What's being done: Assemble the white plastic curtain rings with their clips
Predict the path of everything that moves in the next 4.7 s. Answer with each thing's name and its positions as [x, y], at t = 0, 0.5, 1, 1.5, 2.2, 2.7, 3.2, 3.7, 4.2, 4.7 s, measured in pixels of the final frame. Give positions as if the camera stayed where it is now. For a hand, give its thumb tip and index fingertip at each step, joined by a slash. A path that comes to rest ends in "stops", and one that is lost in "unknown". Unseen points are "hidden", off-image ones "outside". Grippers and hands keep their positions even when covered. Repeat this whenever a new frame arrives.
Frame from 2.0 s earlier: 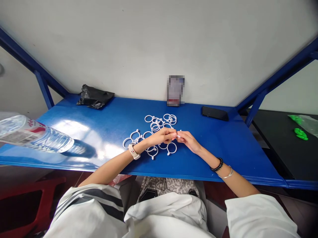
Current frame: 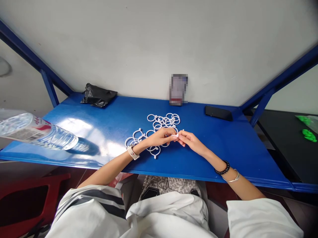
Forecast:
white plastic curtain ring: [176, 135] [178, 138] [190, 124] [190, 126] [190, 126] [190, 126] [190, 126] [190, 126] [190, 126] hidden
white plastic curtain ring: hidden hidden [182, 136] [182, 136] [183, 131] [180, 131] [180, 132] [180, 134] [183, 134] [185, 128]
left hand: [178, 137]/[176, 142] [178, 137]/[169, 143] [170, 127]/[172, 123] [166, 121]/[167, 123] [184, 127]/[180, 136] [181, 130]/[177, 136] [181, 130]/[178, 136] [181, 132]/[175, 138] [180, 132]/[174, 137] [178, 127]/[181, 128]
right hand: [178, 135]/[177, 141] [181, 137]/[182, 143] [189, 123]/[188, 129] [184, 132]/[187, 134] [183, 130]/[186, 130] [181, 131]/[181, 139] [180, 131]/[179, 135] [181, 133]/[181, 136] [186, 133]/[187, 137] [189, 124]/[188, 128]

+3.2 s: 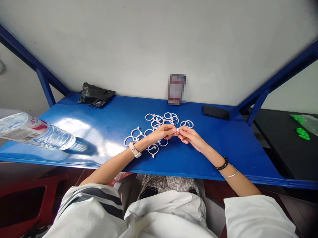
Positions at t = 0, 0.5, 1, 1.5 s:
white plastic curtain ring: [178, 131] [178, 133] [180, 133] [183, 126]
left hand: [179, 129]/[176, 135] [179, 131]/[174, 137] [178, 131]/[172, 136] [176, 126]/[179, 127]
right hand: [178, 130]/[177, 134] [179, 132]/[179, 135] [184, 132]/[185, 136] [187, 123]/[186, 127]

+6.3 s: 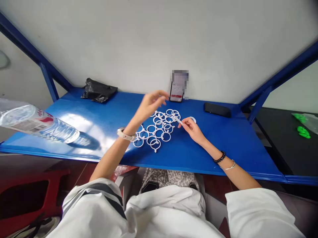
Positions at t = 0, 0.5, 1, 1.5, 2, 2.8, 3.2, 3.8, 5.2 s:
white plastic curtain ring: [178, 121] [178, 129] [180, 129] [184, 123] stops
white plastic curtain ring: hidden hidden hidden hidden [169, 122] [179, 129] [179, 131] [180, 134] [191, 128]
left hand: [170, 102]/[172, 102] [182, 129]/[177, 133] [181, 129]/[174, 135] [179, 122]/[179, 127] [169, 125]/[169, 125] [181, 129]/[176, 133] [180, 131]/[174, 134] [177, 131]/[173, 135] [174, 133]/[173, 133]
right hand: [182, 124]/[181, 125] [182, 125]/[180, 131] [183, 128]/[183, 132] [189, 121]/[188, 128] [188, 122]/[188, 124] [178, 130]/[177, 135] [179, 131]/[180, 136] [186, 134]/[185, 139] [176, 133]/[176, 138]

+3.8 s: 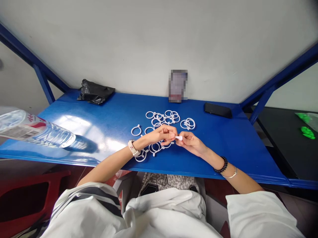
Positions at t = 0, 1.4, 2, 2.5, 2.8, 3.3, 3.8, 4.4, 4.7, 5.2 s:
white plastic curtain ring: [179, 138] [190, 131] [190, 131] hidden hidden hidden hidden hidden hidden hidden
white plastic curtain ring: hidden [174, 135] [179, 140] [187, 134] [193, 143] stops
white plastic curtain ring: hidden hidden [176, 118] [176, 118] [176, 118] [177, 123] [175, 130] [183, 129] stops
left hand: [175, 135]/[172, 138] [173, 135]/[172, 135] [177, 138]/[168, 144] [170, 128]/[173, 124] [170, 129]/[173, 124] [167, 126]/[167, 127] [174, 130]/[168, 137] [168, 125]/[172, 124] [167, 123]/[170, 122] [167, 123]/[171, 121]
right hand: [184, 138]/[185, 142] [175, 136]/[175, 140] [182, 138]/[183, 144] [188, 134]/[190, 139] [185, 128]/[183, 130] [176, 125]/[175, 125] [178, 129]/[177, 133] [185, 127]/[185, 130] [178, 119]/[172, 113] [172, 117]/[174, 118]

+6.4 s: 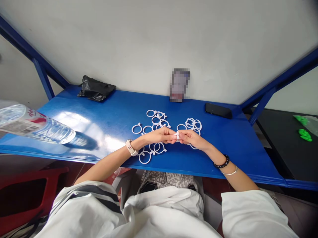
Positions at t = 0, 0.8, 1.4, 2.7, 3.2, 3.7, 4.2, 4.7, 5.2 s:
white plastic curtain ring: [178, 136] [192, 125] hidden hidden hidden hidden hidden hidden hidden
white plastic curtain ring: [164, 124] [164, 124] [169, 123] [177, 140] [179, 141] [182, 142] [189, 129] hidden hidden
white plastic curtain ring: hidden hidden hidden [156, 109] [156, 109] [156, 109] [157, 109] [160, 113] [176, 127]
left hand: [181, 138]/[172, 145] [166, 123]/[167, 119] [168, 125]/[168, 126] [178, 143]/[176, 149] [179, 141]/[168, 147] [175, 139]/[167, 147] [161, 116]/[162, 112] [160, 116]/[160, 118] [174, 131]/[174, 131]
right hand: [179, 134]/[179, 142] [191, 122]/[191, 125] [191, 121]/[190, 123] [177, 143]/[178, 144] [181, 140]/[182, 146] [188, 137]/[187, 144] [188, 125]/[188, 128] [189, 125]/[190, 127] [181, 131]/[176, 126]

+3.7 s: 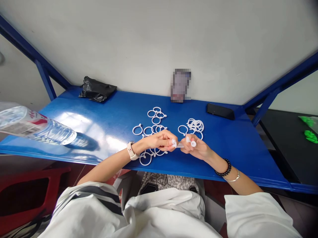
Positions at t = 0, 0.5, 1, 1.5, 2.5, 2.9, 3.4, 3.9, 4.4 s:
white plastic curtain ring: [183, 144] [191, 130] hidden hidden hidden hidden hidden hidden hidden
white plastic curtain ring: [157, 110] [157, 110] [161, 114] [177, 129] [179, 130] [183, 131] [180, 140] [182, 144] [182, 132]
left hand: [176, 141]/[168, 149] [162, 117]/[163, 113] [161, 117]/[160, 119] [175, 133]/[175, 133] [177, 136]/[177, 138] [176, 134]/[179, 129] [182, 141]/[175, 147] [180, 142]/[172, 150] [176, 127]/[177, 131]
right hand: [190, 139]/[189, 145] [189, 126]/[189, 129] [190, 126]/[191, 128] [182, 132]/[177, 127] [183, 133]/[180, 132] [187, 131]/[184, 136] [181, 138]/[180, 143] [186, 141]/[186, 148] [186, 131]/[186, 138]

